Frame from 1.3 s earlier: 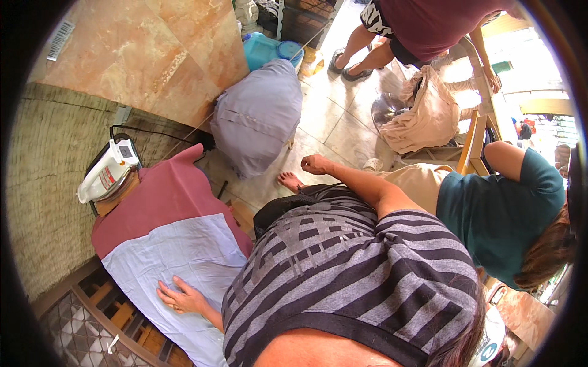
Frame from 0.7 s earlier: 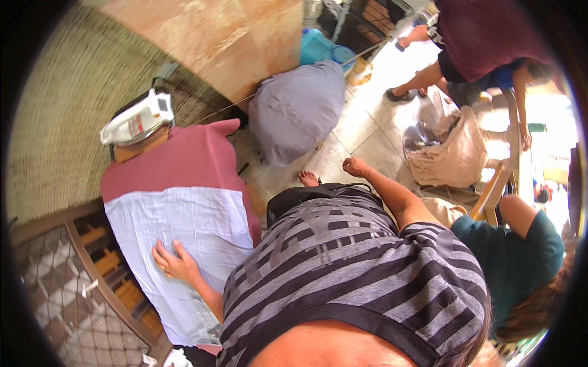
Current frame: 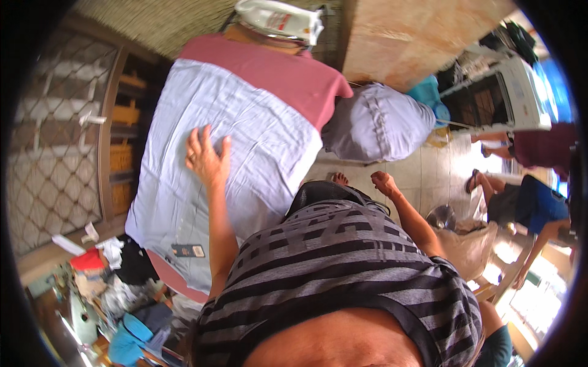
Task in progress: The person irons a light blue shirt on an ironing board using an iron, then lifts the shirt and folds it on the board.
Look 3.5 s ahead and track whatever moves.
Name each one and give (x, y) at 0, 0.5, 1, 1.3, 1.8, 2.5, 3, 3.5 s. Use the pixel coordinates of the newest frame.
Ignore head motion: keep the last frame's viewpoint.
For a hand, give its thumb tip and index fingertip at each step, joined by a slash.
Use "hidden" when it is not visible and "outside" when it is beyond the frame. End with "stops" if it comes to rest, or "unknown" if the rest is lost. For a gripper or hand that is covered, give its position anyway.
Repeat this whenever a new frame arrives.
light blue shirt: (221, 165) (221, 165) (211, 164) (210, 151) (230, 144) (226, 161) stops
left hand: (228, 139)/(207, 128) (223, 124)/(208, 118) (198, 93)/(195, 91) (195, 68)/(196, 62) (223, 83)/(205, 68) (221, 75)/(202, 63) (234, 82)/(208, 70) (253, 92)/(226, 82)
right hand: (372, 176)/(371, 176) (310, 108)/(306, 100) (268, 94)/(267, 89) (268, 96)/(267, 91) (265, 99)/(264, 92) (318, 109)/(313, 104) (384, 191)/(383, 190) (401, 168)/(398, 169)

